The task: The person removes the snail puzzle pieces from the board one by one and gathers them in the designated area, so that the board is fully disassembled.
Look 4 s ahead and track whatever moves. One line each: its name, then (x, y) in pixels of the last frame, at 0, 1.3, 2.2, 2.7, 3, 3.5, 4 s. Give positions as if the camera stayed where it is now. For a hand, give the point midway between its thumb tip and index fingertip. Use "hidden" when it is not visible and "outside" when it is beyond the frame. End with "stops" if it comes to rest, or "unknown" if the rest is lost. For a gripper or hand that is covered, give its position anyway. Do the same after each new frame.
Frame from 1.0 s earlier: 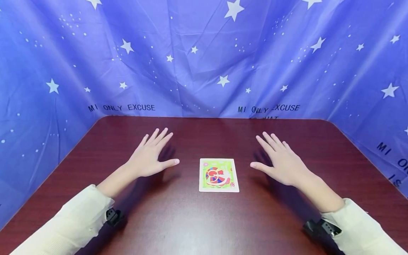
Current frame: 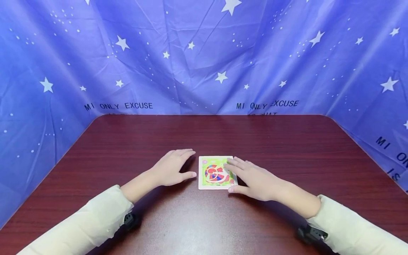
left hand: (197, 163) (210, 169) (211, 168) (211, 167) (210, 165) stops
right hand: (229, 179) (221, 187) stops

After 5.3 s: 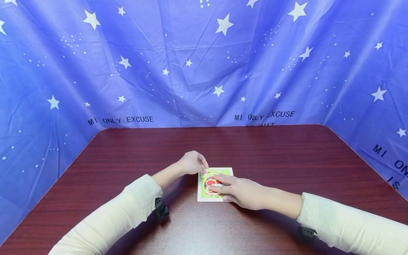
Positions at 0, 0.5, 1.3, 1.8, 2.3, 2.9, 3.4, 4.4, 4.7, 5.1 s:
green corner puzzle piece with pink flower: (204, 173) (204, 173) (203, 173) (204, 173) (201, 172) (181, 169) (162, 168) (149, 167) stops
left hand: (209, 173) (209, 172) (208, 173) (210, 172) (204, 170) (183, 166) (165, 166) (153, 166) stops

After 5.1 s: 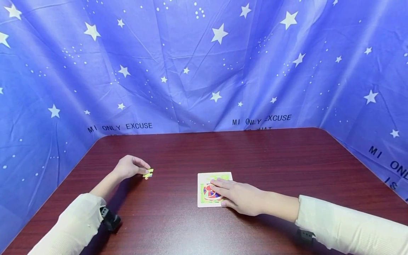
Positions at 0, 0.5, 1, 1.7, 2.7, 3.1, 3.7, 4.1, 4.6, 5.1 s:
green edge puzzle piece: (214, 177) (214, 177) (214, 177) (214, 177) (214, 177) (214, 177) (214, 177) (214, 175) (206, 173) (191, 175)
left hand: (151, 172) (150, 172) (151, 170) (183, 165) (214, 179) (214, 178) (215, 179) (215, 176) (207, 173) (193, 174)

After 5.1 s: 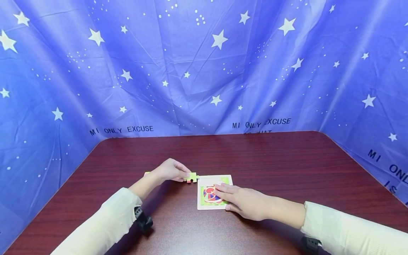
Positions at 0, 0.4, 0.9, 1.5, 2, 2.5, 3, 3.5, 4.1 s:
green edge puzzle piece: (191, 177) (180, 177) (170, 174) (167, 175) (164, 175) stops
left hand: (193, 176) (180, 176) (170, 174) (166, 175) (162, 175) (164, 173) (184, 169) (214, 177) (221, 180)

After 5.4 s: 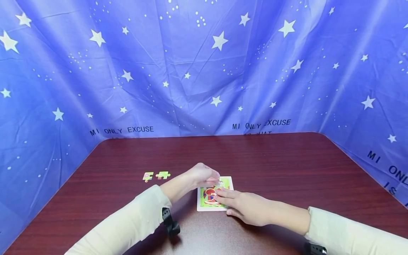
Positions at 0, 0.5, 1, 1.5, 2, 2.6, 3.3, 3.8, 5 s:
green corner puzzle piece: (225, 182) (225, 182) (227, 183) (226, 180) (213, 179) (195, 175) (184, 176) (181, 175) (180, 174)
left hand: (223, 178) (222, 182) (227, 180) (227, 176) (215, 176) (197, 171) (185, 174) (182, 173) (209, 189)

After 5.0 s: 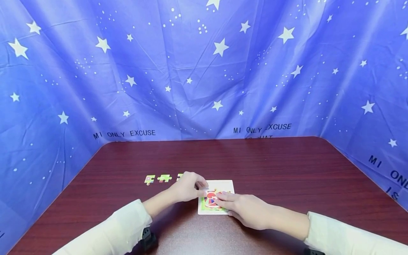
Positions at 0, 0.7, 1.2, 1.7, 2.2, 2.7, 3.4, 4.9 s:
puzzle piece with red and blue shell pattern: (207, 196) (206, 196) (205, 195) (206, 194) (206, 194) (206, 194) (206, 193) (186, 185)
left hand: (209, 192) (210, 197) (210, 198) (210, 197) (210, 197) (210, 197) (207, 199) (187, 184)

